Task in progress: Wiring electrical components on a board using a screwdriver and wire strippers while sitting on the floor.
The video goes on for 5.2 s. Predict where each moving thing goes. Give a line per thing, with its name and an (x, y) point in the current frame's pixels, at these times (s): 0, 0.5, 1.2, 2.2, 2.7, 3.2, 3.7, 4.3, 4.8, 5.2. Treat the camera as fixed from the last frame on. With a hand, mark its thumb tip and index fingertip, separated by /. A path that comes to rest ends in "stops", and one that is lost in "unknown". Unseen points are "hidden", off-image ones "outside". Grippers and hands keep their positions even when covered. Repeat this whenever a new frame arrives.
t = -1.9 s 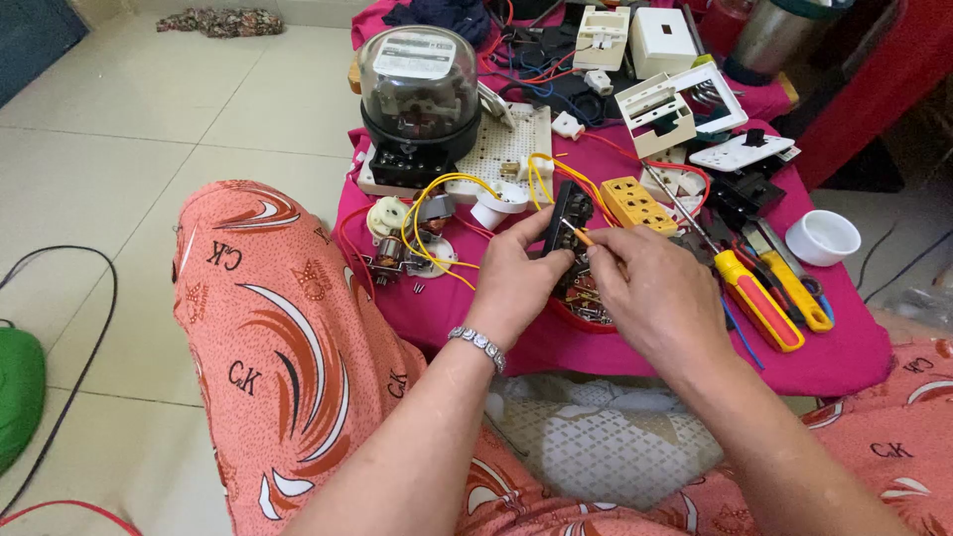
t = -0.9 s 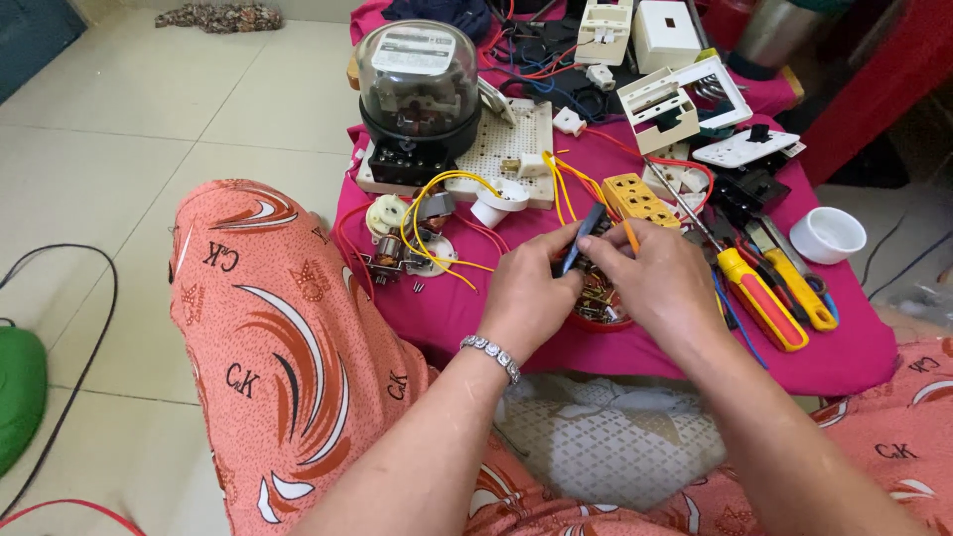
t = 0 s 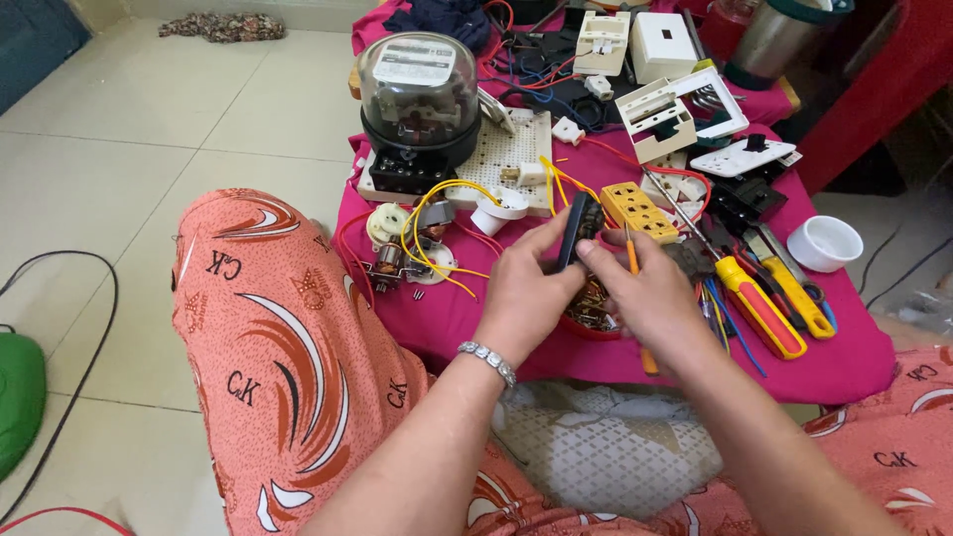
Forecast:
black socket plate: (579, 232) (588, 248) (566, 258) (633, 284) (600, 301) stops
small orange tester screwdriver: (634, 265) (643, 275) (624, 280) (675, 275) (659, 252) (625, 245) (655, 242) (652, 284) (650, 313) (653, 251)
yellow wire pair: (548, 165) (548, 165) (533, 168) (532, 165) (525, 169) (532, 168) (536, 171) stops
left hand: (582, 273)/(574, 215) (564, 236)/(570, 216) (537, 232)/(539, 222) (537, 224)/(540, 198) (559, 233)/(562, 217) (566, 253)/(575, 239) (570, 245)/(579, 230) (572, 243)/(580, 229) (575, 244)/(584, 232) (583, 252)/(591, 238)
right hand: (584, 250)/(607, 250) (586, 246)/(608, 250) (564, 274)/(580, 249) (623, 281)/(655, 286) (618, 251)/(617, 236) (589, 253)/(589, 241) (598, 254)/(606, 243) (605, 244)/(597, 270) (609, 247)/(598, 260) (601, 266)/(607, 257)

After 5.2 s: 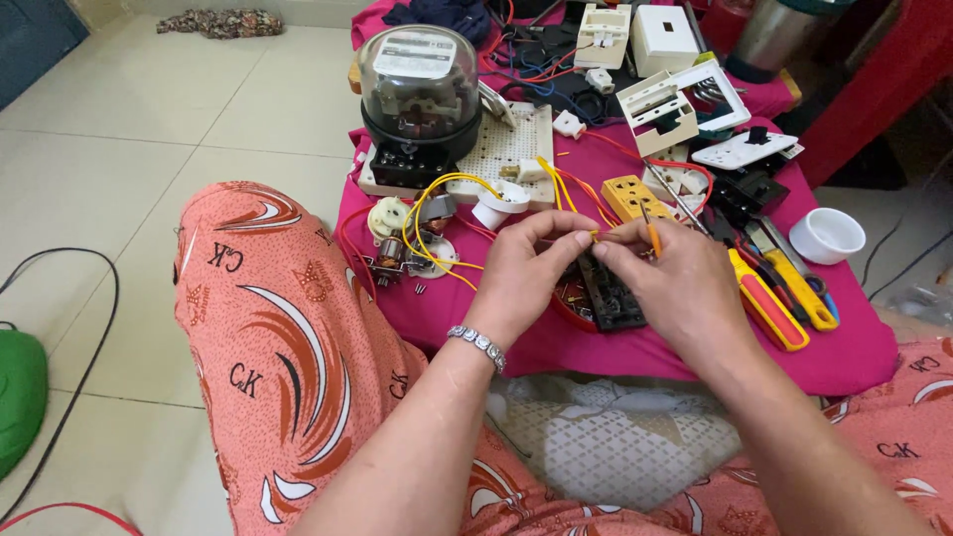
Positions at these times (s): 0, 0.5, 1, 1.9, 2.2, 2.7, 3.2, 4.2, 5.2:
black socket plate: (609, 292) (609, 292) (609, 292) (609, 292) (609, 292) (609, 292) (609, 292) (607, 259) (703, 236)
small orange tester screwdriver: (655, 241) (633, 252) (636, 305) (649, 264) (645, 304) (637, 314) (652, 311) (654, 268) (717, 136)
left hand: (585, 243)/(593, 228) (584, 238)/(579, 223) (571, 225)/(564, 212) (580, 233)/(575, 218) (583, 234)/(576, 219) (568, 222)/(562, 211) (555, 218)/(548, 207) (521, 224)/(517, 191) (568, 220)/(560, 186)
right hand: (603, 256)/(609, 248) (593, 262)/(598, 262) (595, 246)/(580, 256) (597, 257)/(592, 263) (592, 248)/(582, 260) (587, 250)/(580, 273) (591, 246)/(588, 276) (595, 287)/(623, 280) (675, 156)/(672, 157)

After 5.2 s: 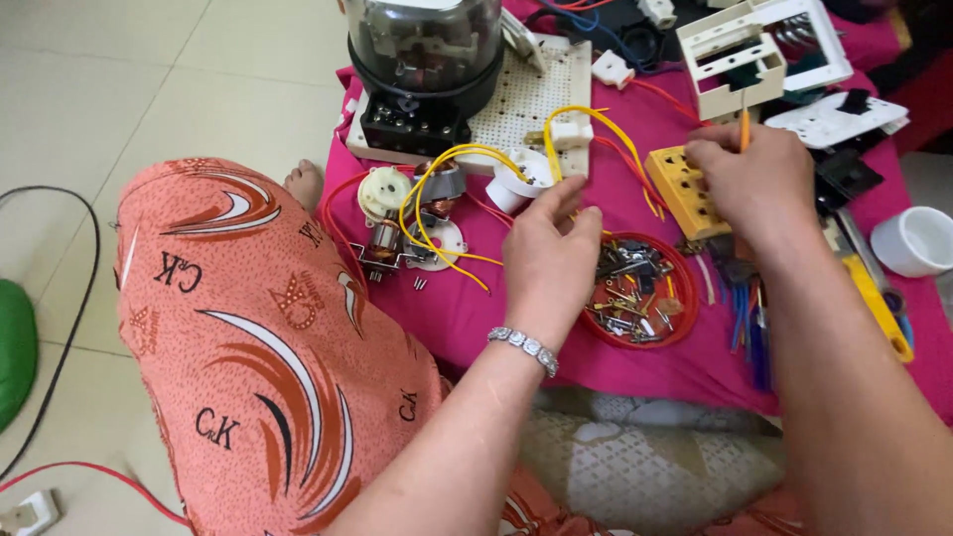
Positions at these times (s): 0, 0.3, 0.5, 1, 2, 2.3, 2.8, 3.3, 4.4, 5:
black socket plate: (707, 224) (731, 213) stops
small orange tester screwdriver: (744, 131) (688, 145) (709, 147) (736, 184) (661, 280) (625, 285) (669, 280) (683, 310) stops
large yellow and red screwdriver: (763, 274) (763, 274) (763, 274) (763, 274) (763, 274) (763, 274) (763, 274) (756, 276) (712, 363) (708, 367)
white plug with red wire: (572, 131) (572, 131) (610, 144) (641, 209) (598, 243) (584, 248) (568, 250) (577, 251) (584, 242) (590, 232)
left hand: (589, 217)/(581, 182) (645, 224)/(620, 172) (650, 214)/(609, 156) (611, 203)/(568, 156) (568, 228)/(557, 219) (548, 224)/(553, 237) (560, 234)/(547, 234) (544, 225)/(555, 245) (541, 221)/(549, 227) (552, 222)/(554, 215)
right hand: (699, 151)/(695, 151) (639, 181)/(646, 149) (661, 166)/(656, 163) (672, 204)/(667, 193) (643, 299)/(643, 268) (628, 307)/(627, 280) (679, 300)/(674, 281) (763, 275)/(765, 253) (724, 398)/(703, 354) (742, 382)/(701, 367)

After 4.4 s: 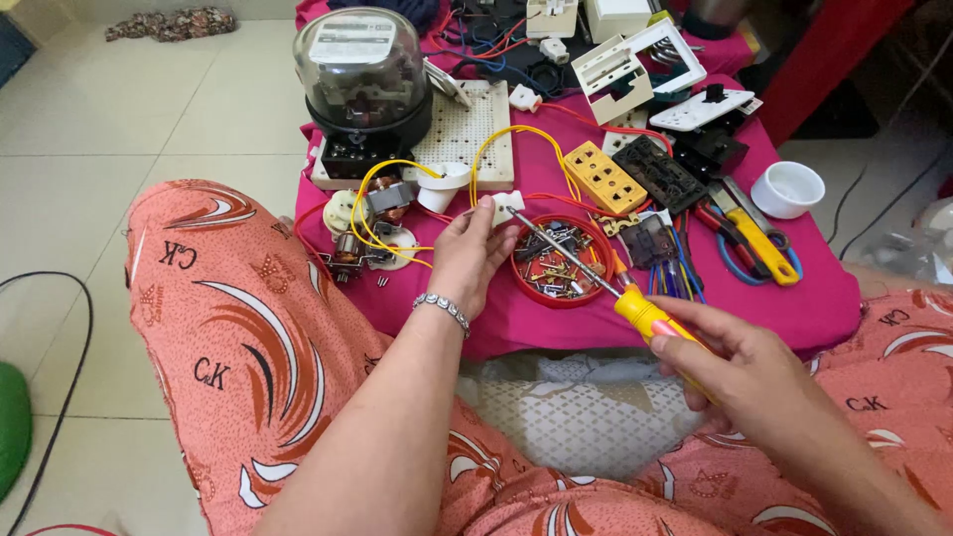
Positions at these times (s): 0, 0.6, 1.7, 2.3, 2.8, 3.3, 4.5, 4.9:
large yellow and red screwdriver: (640, 310) (637, 305) (659, 286) (681, 291) (663, 305) (688, 315) (643, 318) (631, 319)
left hand: (486, 202)/(497, 208) (494, 201)/(499, 196) (490, 190)/(498, 188) (495, 197)/(498, 197) (502, 204)/(501, 199) (510, 207)/(511, 205) (514, 210)/(501, 207) (520, 207)/(505, 210)
right hand: (662, 345)/(644, 309) (676, 327)/(643, 321) (639, 344)/(630, 306) (641, 360)/(641, 292) (649, 365)/(646, 300) (654, 338)/(620, 304) (629, 348)/(643, 325) (622, 347)/(640, 326)

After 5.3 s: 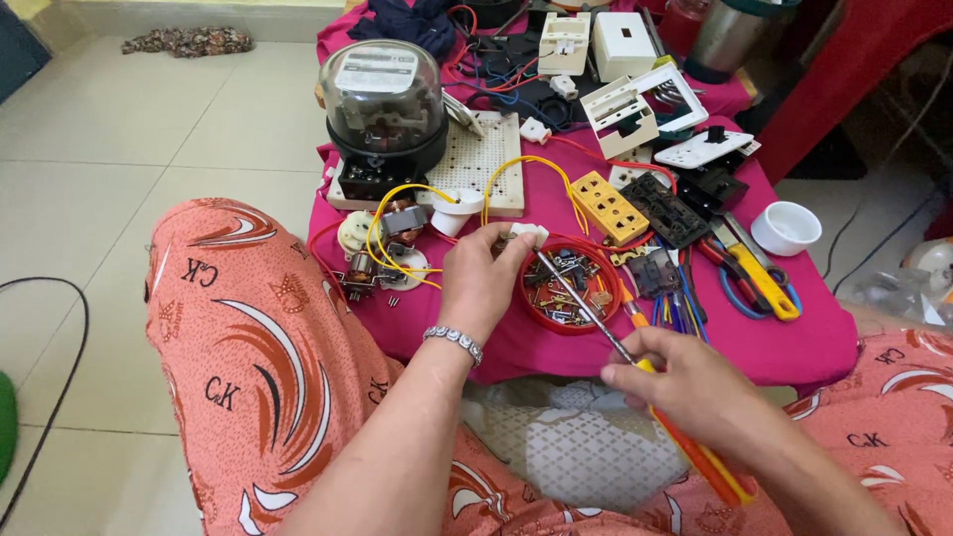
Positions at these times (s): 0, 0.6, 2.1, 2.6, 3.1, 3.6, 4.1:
large yellow and red screwdriver: (648, 372) (637, 375) (645, 339) (653, 325) (670, 221) (660, 241) (671, 247)
left hand: (532, 238)/(516, 233) (533, 241)/(516, 237) (544, 243)/(531, 236) (538, 245)/(527, 243) (506, 228)/(520, 245) (508, 236)/(516, 246) (511, 236)/(508, 249)
right hand: (611, 377)/(617, 381) (608, 350)/(609, 356) (614, 311)/(607, 310) (631, 312)/(624, 299) (665, 206)/(656, 192) (658, 207)/(652, 187) (634, 324)/(640, 291)

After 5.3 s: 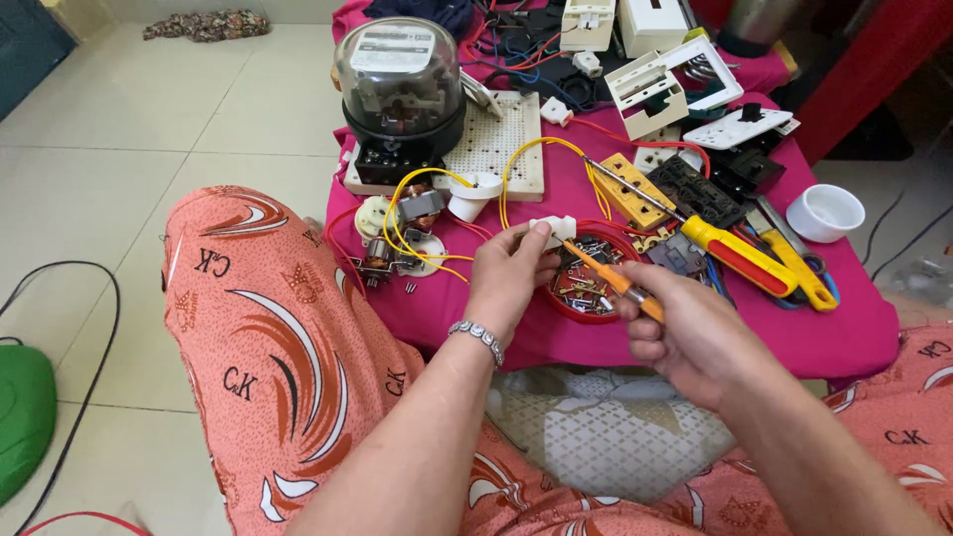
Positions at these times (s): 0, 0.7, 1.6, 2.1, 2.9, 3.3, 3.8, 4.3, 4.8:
small orange tester screwdriver: (614, 278) (611, 271) (601, 266) (601, 264) (633, 282) (630, 260) (605, 267) (594, 265) (589, 265)
white plug with red wire: (555, 231) (559, 234) (564, 235) (565, 237) (571, 251) (566, 244) (571, 244) (571, 247) (577, 251)
left hand: (543, 226)/(541, 230) (550, 229)/(545, 230) (557, 233)/(550, 232) (558, 235)/(549, 235) (564, 280)/(573, 238) (550, 235)/(548, 248) (556, 237)/(555, 250) (555, 244)/(553, 251) (565, 253)/(562, 252)
right hand: (628, 267)/(612, 280) (615, 293)/(604, 259) (624, 278)/(608, 269) (618, 282)/(613, 267) (639, 309)/(628, 282) (650, 289)/(635, 270) (631, 290)/(617, 271) (621, 272)/(608, 263) (611, 277)/(600, 269)

